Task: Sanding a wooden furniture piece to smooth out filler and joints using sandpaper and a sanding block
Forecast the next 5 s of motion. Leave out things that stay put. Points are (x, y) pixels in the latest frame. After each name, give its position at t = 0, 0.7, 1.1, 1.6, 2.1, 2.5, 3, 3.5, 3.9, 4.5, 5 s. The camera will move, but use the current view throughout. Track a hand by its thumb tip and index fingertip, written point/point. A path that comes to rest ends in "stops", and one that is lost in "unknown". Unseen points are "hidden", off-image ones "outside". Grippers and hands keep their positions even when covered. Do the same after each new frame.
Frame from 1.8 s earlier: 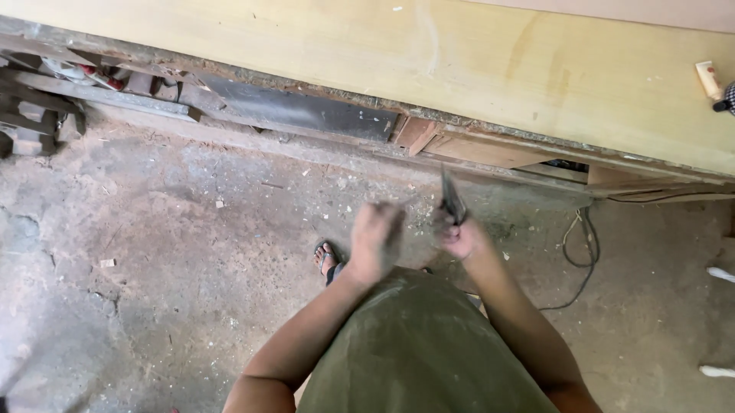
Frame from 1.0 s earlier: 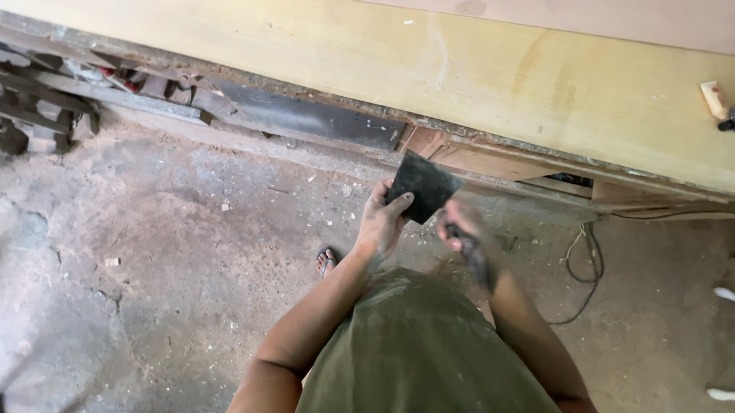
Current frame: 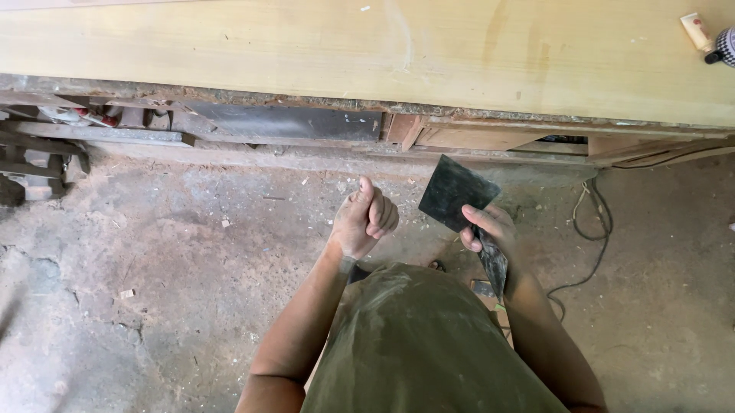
dark metal scraper blade: (457, 193) (403, 186) (455, 236) (459, 236) (465, 213) (468, 212) (487, 239) (481, 222) (469, 216) (481, 216) (488, 222)
dusty metal scraper blade: (493, 262) (467, 251) (483, 222) (468, 202) (477, 191) (481, 204) (470, 197) (470, 192) (468, 189) (471, 197) (466, 194)
left hand: (362, 178)/(376, 222) (411, 194)/(408, 201) (430, 260)/(455, 224) (453, 241)/(468, 222) (455, 226)/(467, 199) (460, 222)/(471, 193) (478, 242)/(488, 226) (468, 236)/(481, 209) (467, 246)/(479, 198) (466, 248)/(489, 202) (472, 251)/(495, 200)
right hand: (468, 210)/(460, 214) (461, 198)/(435, 218) (493, 177)/(441, 174) (473, 153)/(430, 156) (487, 145)/(434, 150) (471, 165)/(423, 179) (463, 164)/(443, 177) (472, 157)/(441, 158) (497, 179)/(462, 180) (477, 222)/(476, 204) (471, 210)/(468, 186)

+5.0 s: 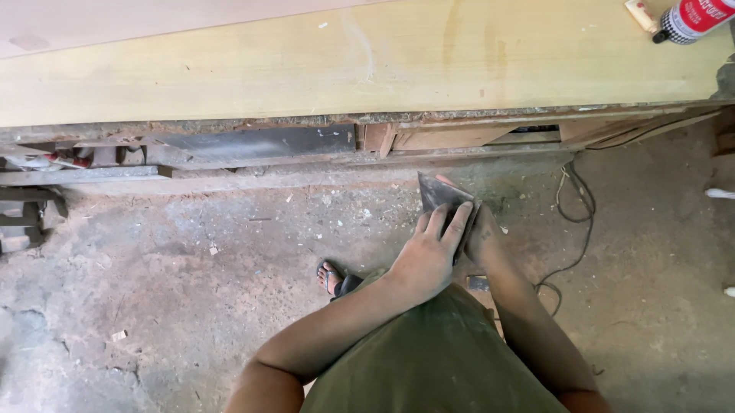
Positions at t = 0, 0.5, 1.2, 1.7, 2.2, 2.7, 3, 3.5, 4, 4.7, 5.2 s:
dark metal scraper blade: (463, 221) (461, 219) (461, 212) (452, 205) (444, 213) (447, 217) (440, 216) (431, 209) (433, 213) (387, 188) (362, 196)
dusty metal scraper blade: (441, 195) (441, 193) (448, 189) (470, 202) (468, 215) (471, 219) (465, 219) (458, 216) (458, 217) (475, 210) (431, 205)
left hand: (452, 251)/(467, 199) (451, 252)/(461, 198) (450, 248)/(467, 191) (445, 245)/(449, 185) (443, 242)/(442, 189) (445, 248)/(444, 194) (443, 242)/(437, 190) (439, 231)/(434, 183) (438, 242)/(431, 187) (391, 198)/(372, 174) (373, 184)/(385, 198)
right hand: (448, 210)/(443, 187) (440, 215)/(439, 183) (459, 194)/(447, 168) (457, 217)/(463, 176) (445, 242)/(439, 191) (451, 239)/(439, 197) (445, 246)/(436, 201) (455, 237)/(440, 197) (453, 239)/(432, 190) (477, 200)/(476, 196) (438, 210)/(437, 209)

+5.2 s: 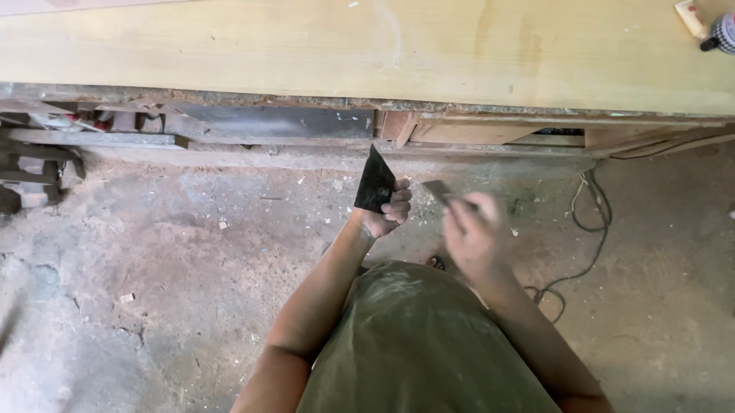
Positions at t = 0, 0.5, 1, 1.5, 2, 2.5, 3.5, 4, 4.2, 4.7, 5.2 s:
dark metal scraper blade: (374, 181) (390, 180) (380, 206) (404, 221) (366, 183) (377, 189) (372, 181) (400, 188) (418, 184) (401, 173) (398, 165)
dusty metal scraper blade: (443, 196) (388, 183) (426, 170) (439, 202) (405, 200) (392, 183) (414, 172) (403, 182) (445, 177) (409, 203) hidden
left hand: (387, 171)/(397, 185) (386, 171)/(393, 193) (387, 183)/(385, 209) (417, 244)/(415, 219) (380, 193)/(373, 174) (404, 217)/(384, 151) (369, 173)/(371, 161) (397, 178)/(395, 171) (432, 226)/(412, 163) (363, 144)/(411, 133) (355, 140)/(405, 132)
right hand: (451, 202)/(449, 201) (386, 203)/(389, 182) (422, 172)/(427, 160) (436, 177)/(435, 208) (402, 213)/(404, 202) (396, 196)/(393, 174) (417, 170)/(415, 146) (405, 191)/(399, 162) (434, 178)/(438, 155) (397, 212)/(388, 186) (398, 221)/(384, 200)

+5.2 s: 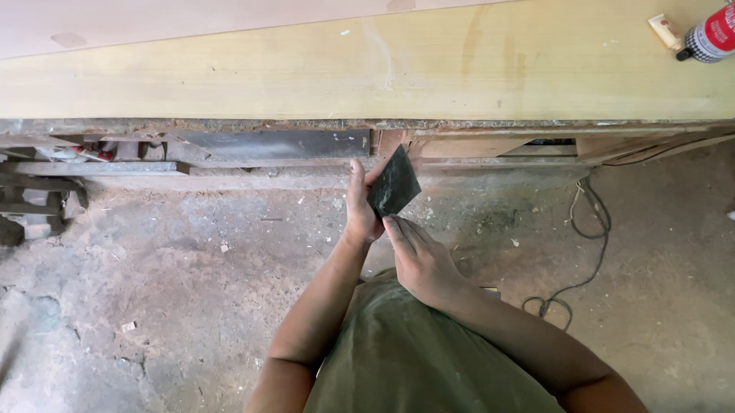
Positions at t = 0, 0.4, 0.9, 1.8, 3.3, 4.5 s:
dark metal scraper blade: (394, 184) (389, 178) (387, 176) (384, 192) (380, 186) (355, 224)
dusty metal scraper blade: hidden hidden hidden (398, 170) hidden (417, 189)
left hand: (352, 161)/(400, 151) (346, 152)/(402, 140) (352, 160)/(393, 144) (374, 163)/(410, 161) (340, 166)/(382, 154) (359, 230)/(360, 204)
right hand: (397, 238)/(382, 218) (394, 231)/(376, 210) (393, 221)/(381, 201) (404, 196)/(396, 171) (381, 229)/(364, 207) (418, 170)/(425, 189)

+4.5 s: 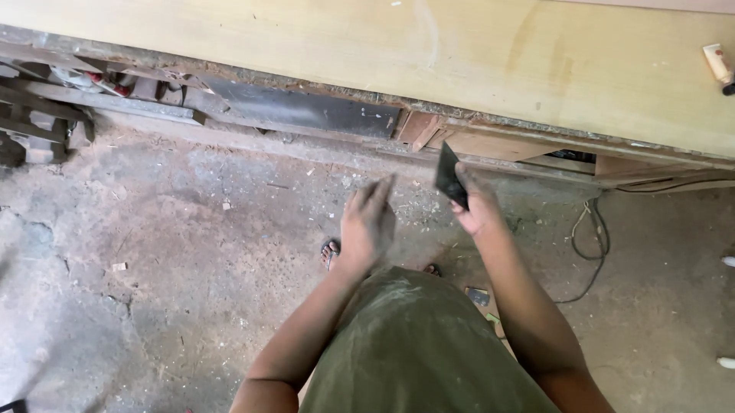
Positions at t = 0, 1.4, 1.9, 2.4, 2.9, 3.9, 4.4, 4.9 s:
dark metal scraper blade: (382, 200) (388, 180) (391, 181) (394, 188) (387, 179) (391, 182) stops
dusty metal scraper blade: (450, 177) hidden hidden (424, 167) hidden hidden hidden hidden
left hand: (384, 207)/(392, 181) (397, 192)/(412, 176) (390, 194)/(404, 185) (404, 196)/(412, 194) (397, 186)/(404, 175) (396, 198)/(400, 205) (388, 200)/(401, 201) (399, 197)/(405, 202)
right hand: (456, 158)/(458, 178) (406, 191)/(400, 166) (413, 187)/(408, 165) (428, 173)/(424, 148) (402, 216)/(387, 195) (398, 207)/(385, 187) (399, 216)/(386, 198) (399, 200)/(388, 181)

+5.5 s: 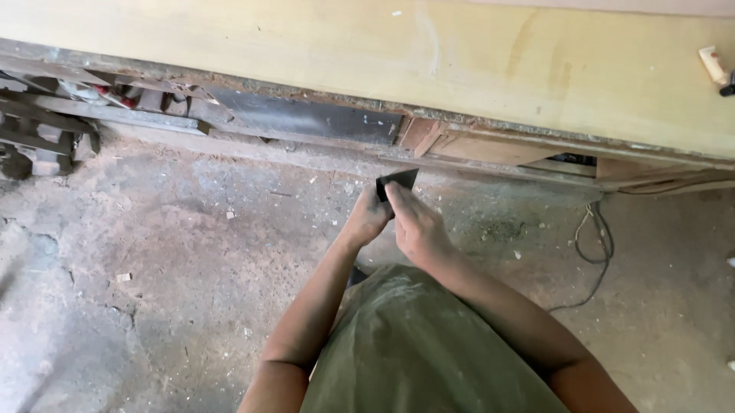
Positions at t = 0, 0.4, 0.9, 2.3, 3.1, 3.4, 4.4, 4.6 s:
dark metal scraper blade: (397, 186) (400, 185) (401, 180) (389, 197) (390, 190) (378, 193) (378, 205) (421, 215)
dusty metal scraper blade: hidden hidden hidden hidden (424, 233) (491, 201) (462, 198) (445, 196)
left hand: (401, 200)/(402, 206) (396, 206)/(400, 209) (398, 198)/(405, 203) (395, 218)/(405, 160) (390, 198)/(385, 189) (371, 201)/(376, 195) (379, 221)/(370, 204) (423, 225)/(431, 204)
right hand: (394, 206)/(383, 186) (399, 205)/(388, 187) (399, 210)/(385, 192) (415, 194)/(407, 174) (422, 221)/(433, 214) (481, 207)/(493, 194) (469, 205)/(470, 180) (455, 198)/(449, 164)

